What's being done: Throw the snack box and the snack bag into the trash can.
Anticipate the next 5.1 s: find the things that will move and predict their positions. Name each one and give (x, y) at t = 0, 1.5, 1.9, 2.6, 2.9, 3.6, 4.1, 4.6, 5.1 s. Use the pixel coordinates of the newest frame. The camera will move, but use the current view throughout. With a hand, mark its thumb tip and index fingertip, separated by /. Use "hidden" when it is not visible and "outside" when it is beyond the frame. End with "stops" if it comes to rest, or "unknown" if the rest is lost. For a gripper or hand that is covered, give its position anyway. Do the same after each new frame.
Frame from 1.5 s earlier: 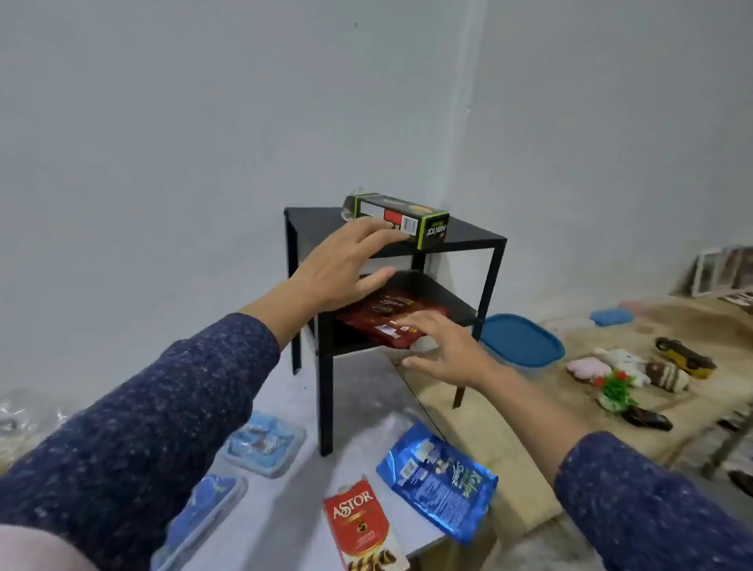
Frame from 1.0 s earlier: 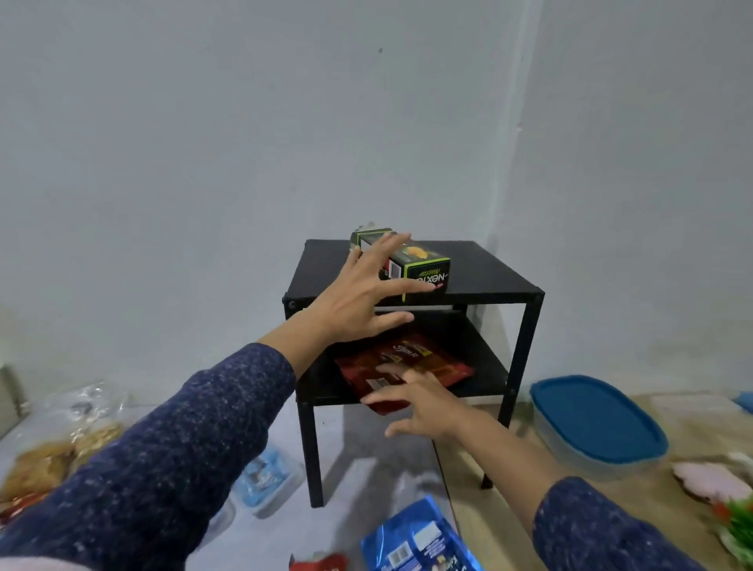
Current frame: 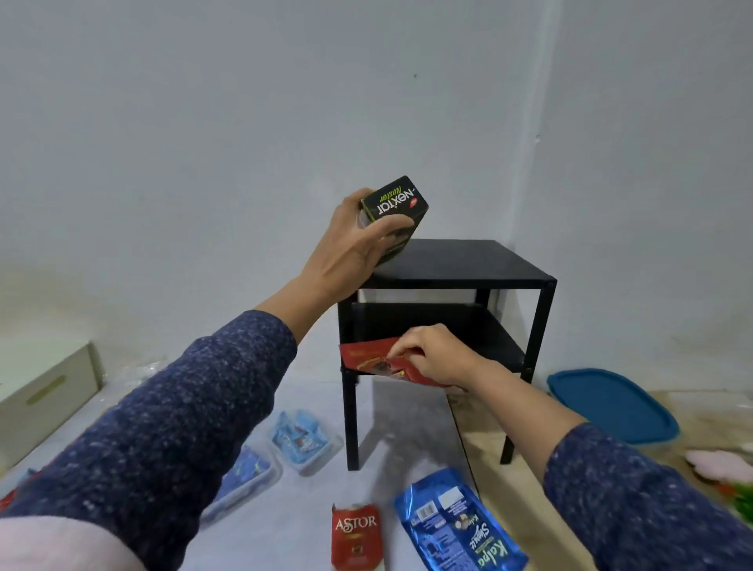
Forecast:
red snack pouch: (388, 361) outside hidden hidden hidden hidden hidden hidden hidden

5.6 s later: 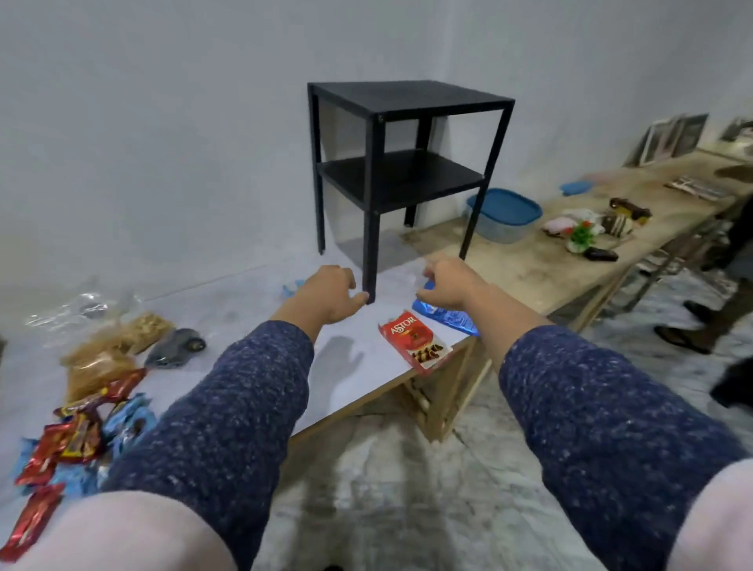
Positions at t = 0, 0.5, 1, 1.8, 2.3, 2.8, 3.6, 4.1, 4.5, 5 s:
red Astor snack box: (414, 340) (414, 340) (417, 341) (397, 334) (324, 338) outside hidden hidden hidden hidden
blue Kalpa snack pouch: (447, 316) (447, 316) (458, 308) (450, 304) (408, 315) (65, 470) hidden hidden hidden hidden
left hand: (365, 292)/(348, 285) (411, 327)/(399, 308) (436, 328)/(404, 306) (408, 316)/(396, 302) (356, 321)/(333, 286) outside unknown
right hand: (418, 292)/(426, 277) (431, 313)/(424, 290) (426, 320)/(410, 295) (426, 301)/(416, 303) (399, 283)/(388, 278) outside unknown

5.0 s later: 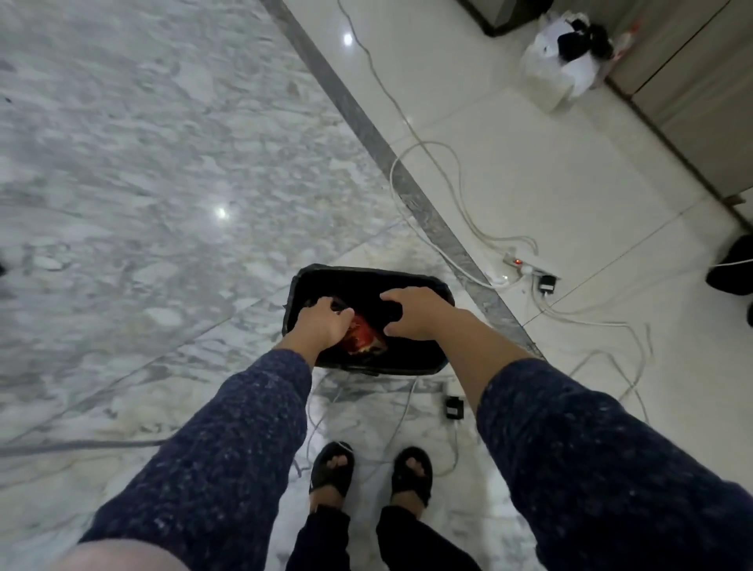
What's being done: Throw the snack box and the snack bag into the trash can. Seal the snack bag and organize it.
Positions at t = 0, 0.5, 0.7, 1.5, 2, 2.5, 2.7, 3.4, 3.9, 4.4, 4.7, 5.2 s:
left hand: (352, 306)/(329, 297) (491, 48)/(434, 18) outside unknown
right hand: (384, 328)/(382, 291) (606, 66)/(628, 29) unknown

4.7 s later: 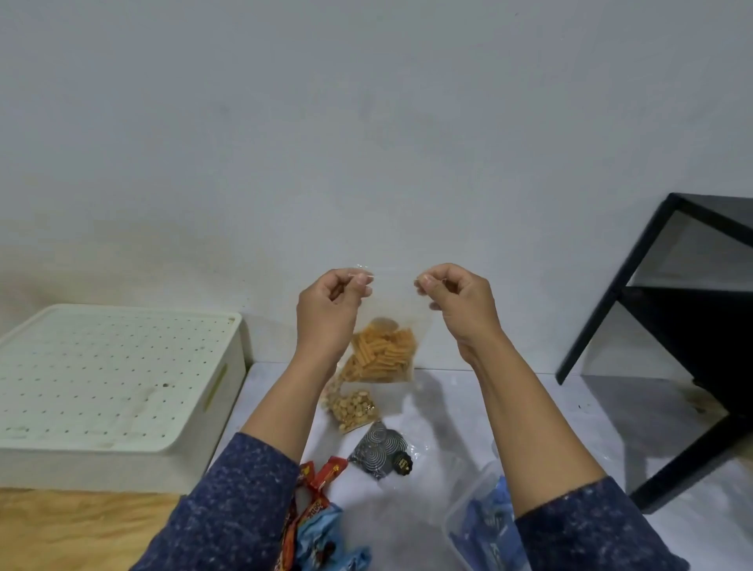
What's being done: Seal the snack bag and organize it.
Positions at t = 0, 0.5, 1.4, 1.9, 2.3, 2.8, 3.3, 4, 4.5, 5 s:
clear zip bag of orange snacks: (384, 333) (395, 338) (409, 347) (399, 351) (413, 361) (431, 368) (428, 376) stops
left hand: (365, 275)/(371, 276) (394, 282)/(382, 280) (396, 286)/(384, 274) (374, 292)/(383, 295) (388, 319)/(392, 315) (422, 343)/(429, 333) (424, 347)/(429, 334) (356, 356)/(337, 343) (324, 383)/(307, 362) (337, 384)/(326, 365)
right hand: (420, 279)/(417, 284) (410, 289)/(411, 287) (410, 291)/(413, 268) (399, 300)/(397, 274) (413, 331)/(406, 315) (445, 344)/(439, 330) (448, 339)/(439, 331) (418, 366)/(433, 354) (348, 375)/(354, 354) (353, 377)/(347, 368)

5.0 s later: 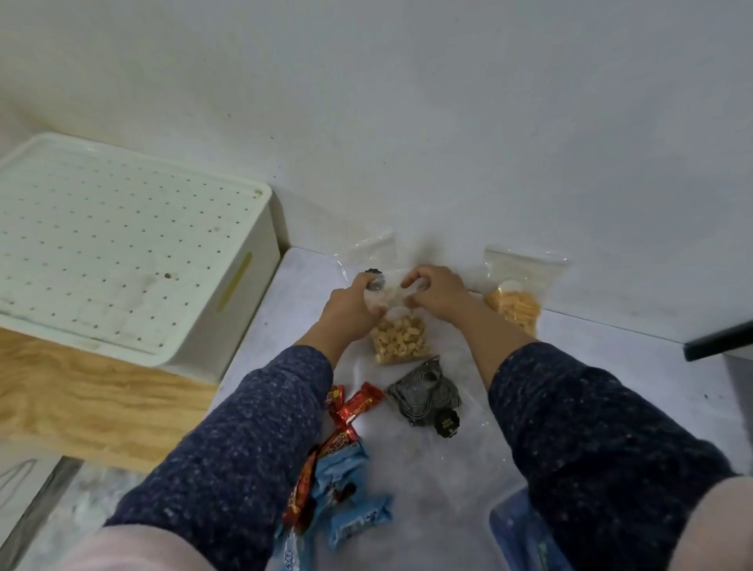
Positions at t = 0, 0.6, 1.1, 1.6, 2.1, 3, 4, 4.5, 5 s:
clear zip bag of pale yellow snacks: (399, 327) (399, 296) (436, 341) (504, 355) (516, 384) (504, 410) (560, 411) (610, 341) (604, 330)
left hand: (385, 306)/(376, 275) (374, 249)/(378, 229) (417, 250)/(429, 262) (479, 253)/(491, 277) (538, 283)/(540, 285) (537, 296)/(536, 325) (540, 376)/(607, 331) (580, 331)/(604, 308) (577, 319)/(585, 289)
right hand: (408, 302)/(401, 287) (434, 278)/(435, 245) (541, 288)/(539, 297) (624, 279)/(629, 305) (593, 305)/(597, 315) (529, 319)/(549, 326) (574, 384)/(579, 360) (623, 334)/(612, 318) (639, 319)/(628, 292)

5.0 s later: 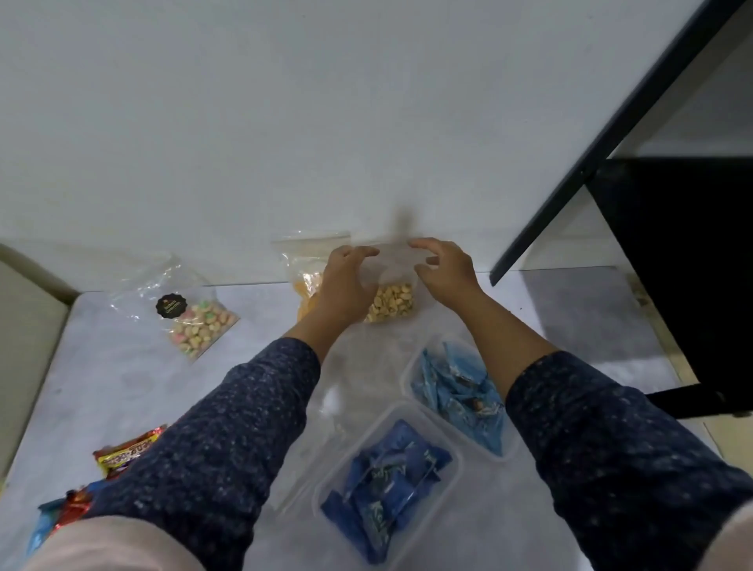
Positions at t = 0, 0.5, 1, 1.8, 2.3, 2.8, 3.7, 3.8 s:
clear zip bag of pale yellow snacks: (391, 286) (374, 292) stops
clear zip bag of dark spiral snacks: (240, 439) (240, 439) (240, 439) (212, 453) (53, 407) outside (67, 434) (76, 432)
left hand: (373, 282)/(375, 252) (305, 388)/(309, 356) (256, 504)/(273, 457) (124, 389)/(145, 379) outside outside (19, 329)/(7, 332) (21, 327)/(9, 330)
right hand: (421, 266)/(410, 244) (343, 367)/(334, 342) (313, 436)/(295, 423) (238, 361)/(230, 354) (107, 310)/(95, 317) (20, 334)/outside (38, 338)/(2, 307) (50, 333)/outside

